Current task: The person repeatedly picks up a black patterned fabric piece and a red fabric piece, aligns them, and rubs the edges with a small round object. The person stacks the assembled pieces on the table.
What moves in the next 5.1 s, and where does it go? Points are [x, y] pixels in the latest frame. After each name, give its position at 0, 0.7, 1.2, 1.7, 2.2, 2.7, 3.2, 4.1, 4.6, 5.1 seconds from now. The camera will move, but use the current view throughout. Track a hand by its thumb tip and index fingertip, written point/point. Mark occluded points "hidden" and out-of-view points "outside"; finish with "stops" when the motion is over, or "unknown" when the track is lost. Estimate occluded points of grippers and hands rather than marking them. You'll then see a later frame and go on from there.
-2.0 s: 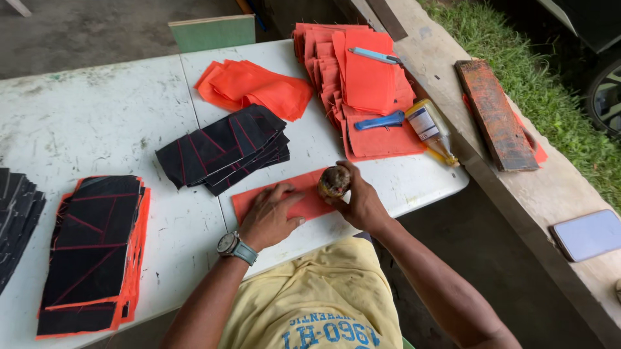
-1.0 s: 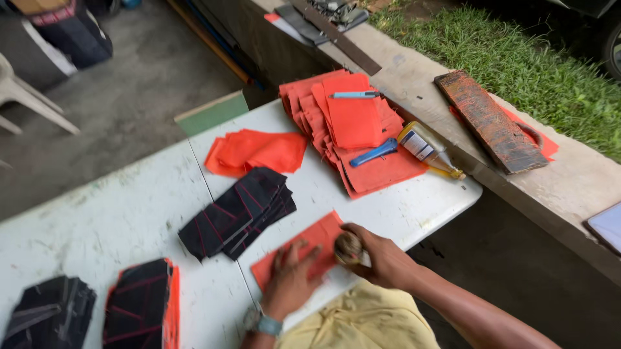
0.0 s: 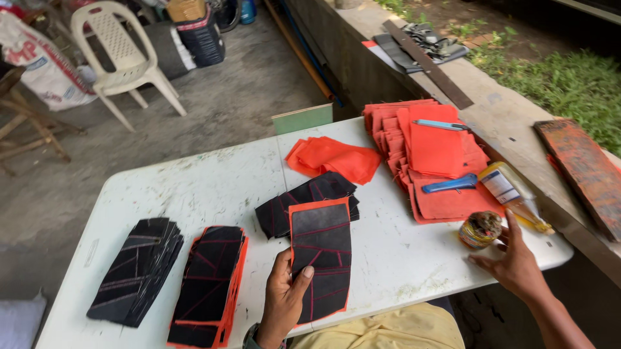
black patterned piece with red backing: [321, 259] [354, 277] [371, 275] [356, 274] [339, 294] [223, 300] [224, 269] stops
black patterned fabric piece: [296, 197] [296, 197] [296, 197] [296, 197] [296, 197] [296, 197] [306, 205] [332, 238] [380, 253] [371, 260]
left hand: [312, 265]/[308, 247] [321, 295]/[310, 275] [221, 295]/[183, 277] [222, 289]/[189, 280] [287, 269]/[269, 221] [200, 322]/[179, 317] [280, 221]/[259, 211] [304, 209]/[300, 192] [329, 227]/[321, 194] [356, 177]/[350, 174]
right hand: [468, 258]/[512, 211] [361, 314]/[348, 279] [375, 300]/[364, 265] [379, 299]/[363, 258] [372, 318]/[347, 293] [373, 277]/[365, 257] [375, 284]/[368, 271] [365, 237]/[387, 198] [409, 261]/[413, 246] [401, 271]/[404, 255]

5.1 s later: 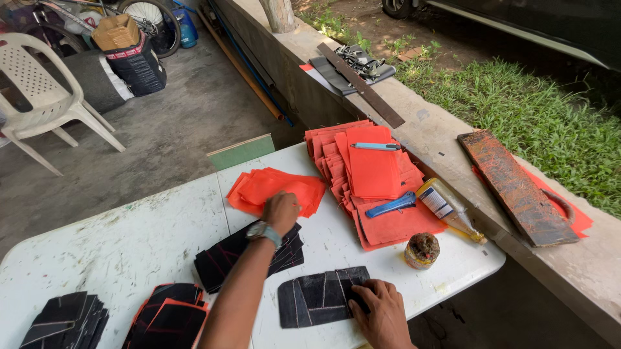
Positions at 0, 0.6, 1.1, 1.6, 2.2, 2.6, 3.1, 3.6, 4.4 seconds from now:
red fabric piece: [282, 188] [300, 197] [302, 199] [302, 196] [302, 196] [303, 198] [296, 198] [304, 210] [338, 218]
left hand: [300, 207]/[293, 205] [317, 235]/[311, 234] [312, 235]/[313, 225] [330, 222]/[324, 220] [331, 225]/[326, 222] [317, 216]/[315, 220] [258, 177]/[259, 178] [291, 196]/[292, 197] [336, 216]/[331, 215]
right hand: [352, 306]/[353, 287] [330, 279]/[334, 254] [319, 262]/[326, 230] [321, 257]/[324, 234] [322, 258]/[327, 238] [320, 259]/[326, 234] [322, 262]/[326, 232] [315, 254]/[330, 224] [351, 232]/[360, 221]

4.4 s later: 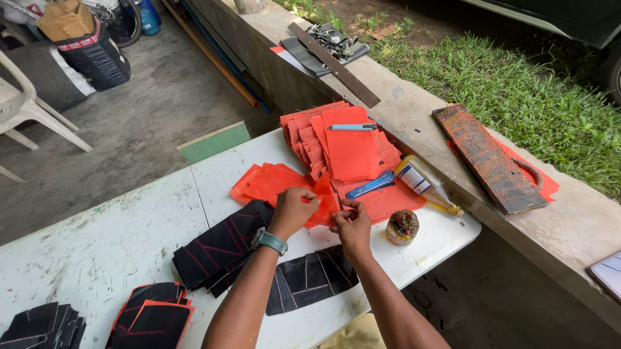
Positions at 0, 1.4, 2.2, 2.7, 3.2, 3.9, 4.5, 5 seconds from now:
black patterned fabric piece: [310, 279] [279, 301] [273, 309] hidden hidden hidden hidden hidden
red fabric piece: [321, 201] [201, 220] [273, 255] [296, 293] [296, 291] [294, 293] stops
left hand: [317, 199]/[313, 198] [172, 221]/[170, 213] [206, 282]/[188, 267] [252, 316]/[234, 302] [255, 323]/[239, 302] [254, 329]/[234, 298] outside/[296, 312] outside/[253, 332]
right hand: [334, 214]/[343, 203] [282, 317]/[281, 282] [338, 246]/[339, 243] [339, 290]/[350, 273] [339, 286]/[347, 272] [338, 295]/[354, 259] [343, 329]/[301, 304] [368, 321]/[338, 294]

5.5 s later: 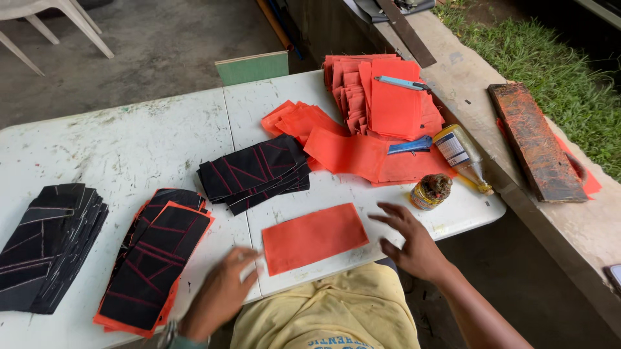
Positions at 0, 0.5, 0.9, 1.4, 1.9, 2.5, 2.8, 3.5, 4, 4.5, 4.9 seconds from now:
red fabric piece: [314, 238] [316, 245] [314, 238] [314, 245] [308, 233] [308, 232] [311, 226] [314, 228] [305, 225] [303, 221] [302, 230]
left hand: [265, 272]/[266, 258] [313, 242]/[301, 231] [295, 222]/[291, 216] [316, 238]/[301, 225] [287, 216]/[280, 205] [290, 216]/[278, 203] [289, 214]/[278, 199] [260, 214]/[255, 205] [337, 228]/[334, 220] [340, 232]/[345, 216] [341, 234]/[344, 225]
right hand: [383, 242]/[371, 214] [324, 230]/[326, 223] [322, 219]/[325, 206] [321, 216]/[324, 205] [318, 214]/[325, 200] [322, 209]/[322, 195] [296, 238]/[292, 222] [288, 261]/[279, 246] [347, 196]/[355, 178] [349, 194]/[351, 181] [356, 192]/[353, 194]

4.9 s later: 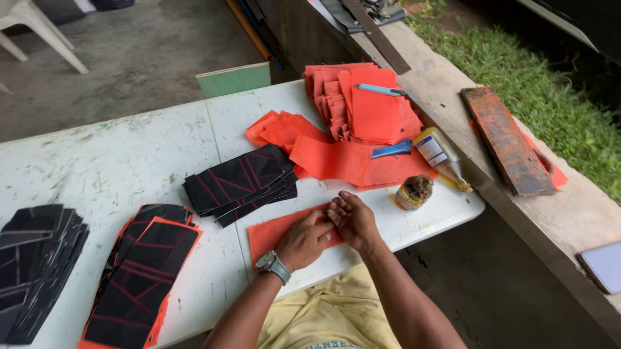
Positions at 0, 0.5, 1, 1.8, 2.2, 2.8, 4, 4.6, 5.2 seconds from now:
small round jar with yellow label: [414, 192] [414, 192] [414, 192] [350, 196] [304, 237] [363, 183] [299, 249] [318, 224] [338, 195]
red fabric piece: [291, 233] [293, 230] [304, 219] [312, 226] [318, 219] [314, 220] [316, 220] [309, 227] [298, 235]
left hand: [329, 233]/[331, 224] [292, 243]/[278, 211] [300, 243]/[280, 205] [280, 245]/[299, 222] [279, 249]/[299, 222] [273, 249]/[299, 221] [280, 254]/[301, 221] [275, 250]/[295, 221] [311, 248]/[311, 222]
right hand: [341, 191]/[339, 193] [293, 235]/[289, 207] [345, 235]/[352, 201] [351, 215]/[361, 179] [313, 248]/[312, 211] [358, 204]/[372, 172] [307, 260]/[301, 222] [323, 230]/[325, 195] [334, 216]/[340, 182]

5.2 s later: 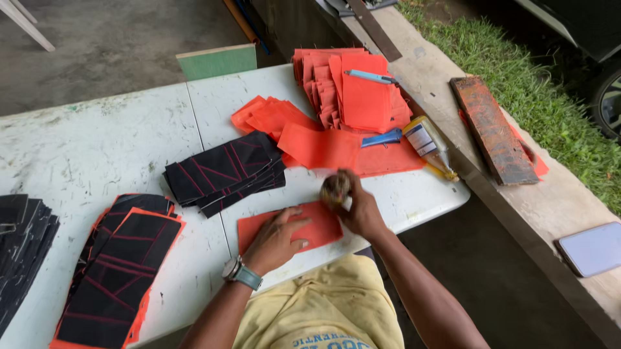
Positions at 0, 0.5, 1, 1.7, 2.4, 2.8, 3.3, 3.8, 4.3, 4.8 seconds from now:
small round jar with yellow label: [336, 190] [335, 194] [340, 209] [376, 221] [340, 171] [329, 192] [339, 194] [313, 221] [339, 197] [326, 216]
left hand: [306, 243]/[307, 217] [307, 242]/[305, 212] [305, 235]/[309, 210] [287, 237]/[300, 216] [275, 238]/[299, 207] [274, 237]/[298, 204] [272, 235]/[297, 203] [274, 238]/[300, 205] [268, 225]/[295, 212] [302, 229]/[300, 207]
right hand: [330, 211]/[337, 177] [333, 218]/[335, 184] [334, 217]/[344, 176] [368, 239]/[398, 181] [333, 188]/[341, 152] [330, 206]/[330, 174] [334, 221]/[338, 188] [309, 242]/[308, 209] [329, 221]/[337, 184] [320, 228]/[329, 185]

